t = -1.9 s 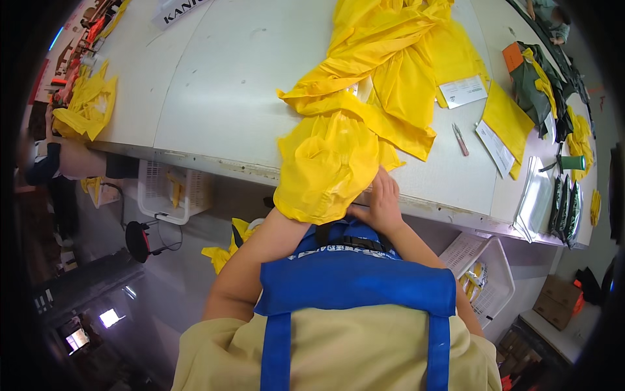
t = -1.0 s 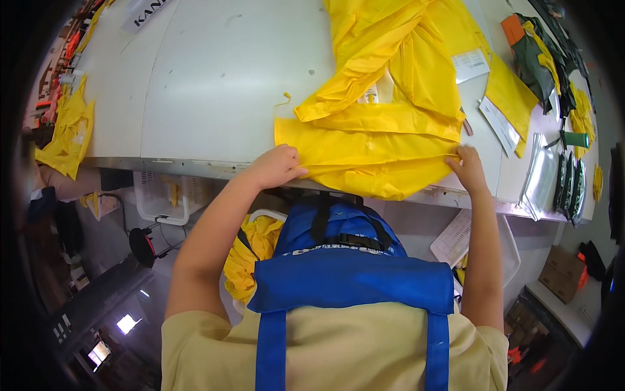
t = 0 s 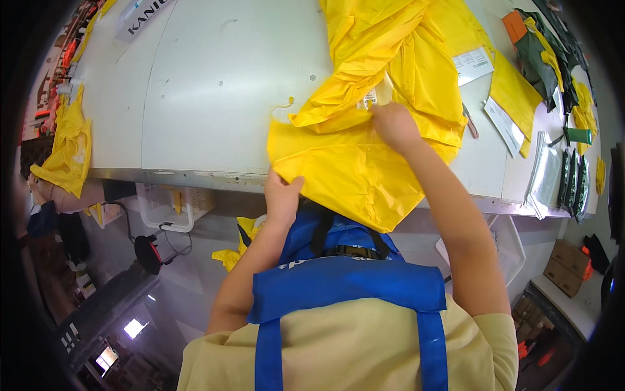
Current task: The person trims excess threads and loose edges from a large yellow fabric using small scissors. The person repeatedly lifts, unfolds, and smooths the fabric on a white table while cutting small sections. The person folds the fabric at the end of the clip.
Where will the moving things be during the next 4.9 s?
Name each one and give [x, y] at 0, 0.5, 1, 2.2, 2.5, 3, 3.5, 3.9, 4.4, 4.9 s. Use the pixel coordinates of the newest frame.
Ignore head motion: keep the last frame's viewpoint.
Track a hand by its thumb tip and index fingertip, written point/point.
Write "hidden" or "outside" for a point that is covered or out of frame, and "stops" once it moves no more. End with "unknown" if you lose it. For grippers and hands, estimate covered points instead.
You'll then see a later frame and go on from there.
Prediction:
large yellow fabric garment: [389, 64] [388, 55] [397, 55] [390, 50] [389, 49] [380, 26] [371, 4] stops
left hand: [305, 177]/[292, 158] [383, 167]/[391, 148] [373, 167]/[389, 140] [370, 152]/[381, 139] [367, 178]/[381, 156] [369, 175]/[373, 160] [366, 146]/[362, 137] [361, 130]/[358, 124] [356, 122]/[356, 114] [351, 123]/[355, 112]
right hand: [375, 121]/[375, 114] [383, 82]/[384, 76] [402, 173]/[393, 153] [420, 180]/[401, 160] [395, 197]/[382, 183] [387, 158]/[386, 136] [381, 157]/[376, 146] [383, 131]/[383, 119] [386, 128]/[389, 112] [405, 122]/[399, 111]

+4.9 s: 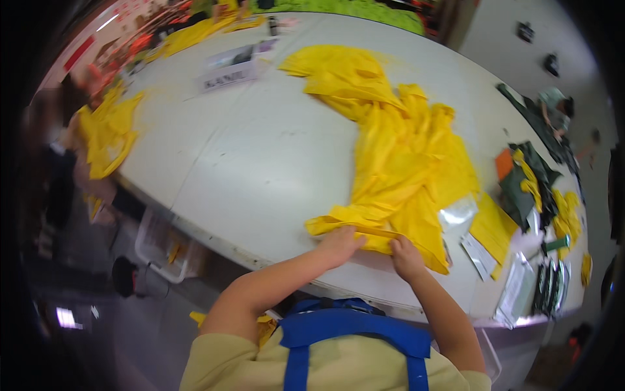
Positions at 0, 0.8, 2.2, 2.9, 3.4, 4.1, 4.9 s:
large yellow fabric garment: [395, 156] [395, 162] [393, 174] [391, 187] [389, 185] [384, 186] [387, 181]
left hand: [356, 247]/[361, 239] [375, 262]/[375, 259] [381, 276]/[377, 273] [383, 279]/[381, 273] [386, 272]/[381, 270] [379, 267]/[376, 264] [330, 260]/[332, 254]
right hand: [395, 253]/[393, 244] [378, 259]/[379, 259] [391, 275]/[391, 265] [396, 275]/[396, 266] [388, 275]/[394, 263] [391, 276]/[395, 271] [398, 270]/[400, 267]

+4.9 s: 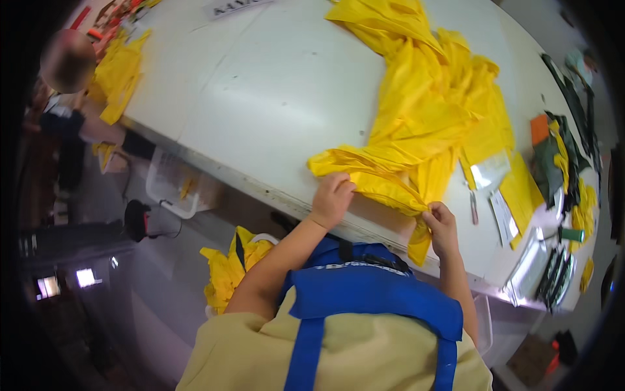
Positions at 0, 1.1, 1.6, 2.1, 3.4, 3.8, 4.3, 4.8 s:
large yellow fabric garment: [422, 112] [424, 125] [426, 127] [429, 128] [426, 135] [429, 133] [431, 134] [428, 130]
left hand: [351, 195]/[354, 187] [357, 197]/[359, 193] [372, 200]/[372, 198] [394, 214]/[400, 204] [411, 227]/[409, 224] [409, 221]/[407, 219] [401, 218]/[398, 217] [370, 192]/[367, 191]
right hand: [424, 216]/[426, 213] [374, 208]/[376, 203] [375, 209]/[378, 206] [410, 194]/[409, 188] [418, 229]/[418, 227] [416, 231]/[422, 232] [418, 230]/[424, 229] [410, 227]/[416, 225]

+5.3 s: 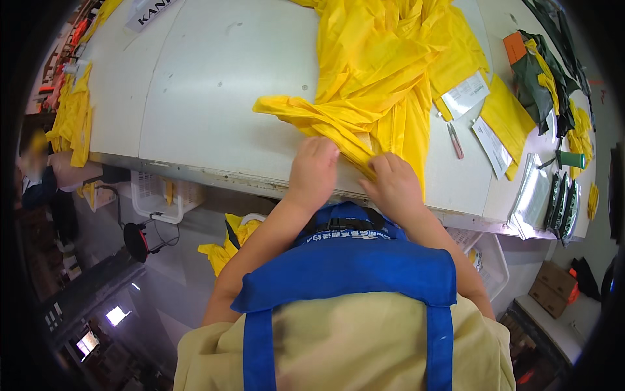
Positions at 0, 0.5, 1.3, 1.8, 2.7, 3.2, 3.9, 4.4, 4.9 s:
large yellow fabric garment: [373, 65] [373, 62] [375, 61] [380, 77] [380, 95] [380, 101] [401, 106] [417, 102] [410, 100]
small pink thread scissors: [454, 140] [454, 140] [454, 140] [453, 135] [447, 189] [441, 219] [469, 219] [484, 206] [472, 204]
left hand: [335, 153]/[335, 150] [343, 145]/[341, 139] [315, 147]/[315, 135] [317, 163]/[316, 151] [322, 193]/[312, 191] [275, 163]/[275, 149] [438, 194]/[456, 183] [452, 180]/[443, 180] [448, 173]/[442, 174]
right hand: [367, 177]/[376, 171] [358, 154]/[366, 151] [367, 179]/[373, 176] [459, 139]/[464, 131] [395, 180]/[388, 164] [431, 218]/[430, 220] [441, 217]/[443, 213] [464, 207]/[470, 198] [459, 212]/[472, 200]

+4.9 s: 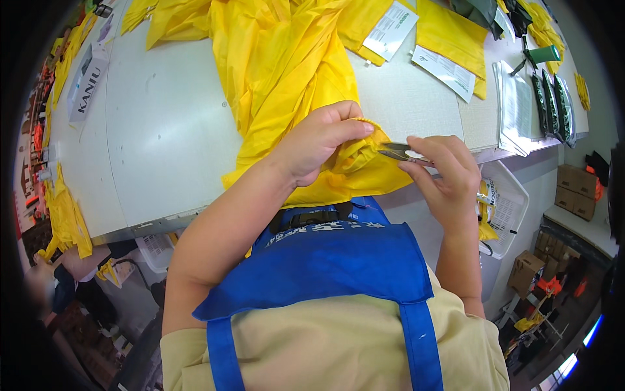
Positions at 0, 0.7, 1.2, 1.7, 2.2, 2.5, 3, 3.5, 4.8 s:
large yellow fabric garment: [285, 73] [282, 86] stops
small pink thread scissors: [402, 153] [403, 161] [404, 159] [397, 167] [383, 168] [384, 169] [390, 163] [375, 173] [375, 168]
left hand: [371, 127]/[364, 131] [384, 146]/[381, 135] [382, 147]/[379, 136] [383, 152]/[380, 140] [379, 159]/[379, 147] [380, 159]/[379, 148] [378, 157]/[377, 146] [371, 151]/[370, 141] [372, 160]/[372, 148]
right hand: [408, 164]/[416, 145] [419, 168]/[420, 148] [423, 166]/[423, 146] [419, 174]/[417, 152] [407, 176]/[405, 154] [405, 179]/[402, 158] [408, 174]/[404, 156] [387, 173]/[381, 165] [396, 180]/[397, 160]

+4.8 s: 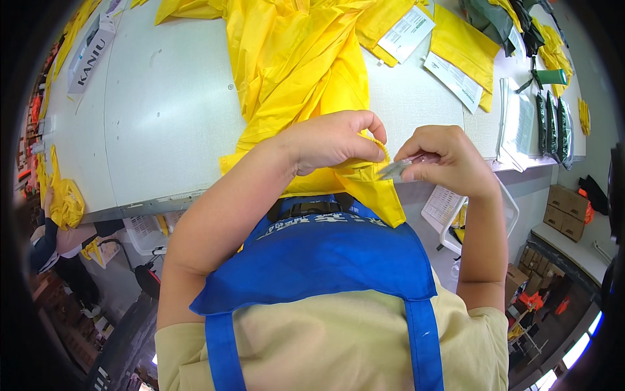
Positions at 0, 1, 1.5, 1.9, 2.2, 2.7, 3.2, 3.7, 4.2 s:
large yellow fabric garment: [298, 73] [292, 52] [276, 60] [283, 65] [279, 65] [254, 81] [232, 83] [244, 111] [248, 102]
small pink thread scissors: [402, 166] hidden hidden hidden [330, 58] [299, 113] [330, 34] [366, 68] [367, 68]
left hand: [384, 158]/[383, 147] [266, 74]/[263, 54] [221, 131]/[221, 119] [227, 135]/[205, 114] [162, 71]/[159, 72] [205, 129]/[188, 102] [235, 90]/[236, 81] [193, 142]/[184, 132] [295, 112]/[279, 94]
right hand: [405, 181]/[407, 161] [379, 156]/[382, 156] [362, 150]/[357, 142] [459, 91]/[455, 87] [307, 79]/[312, 59] [299, 129]/[294, 108] [316, 39]/[311, 40] [351, 82]/[349, 75] [361, 87]/[350, 72]

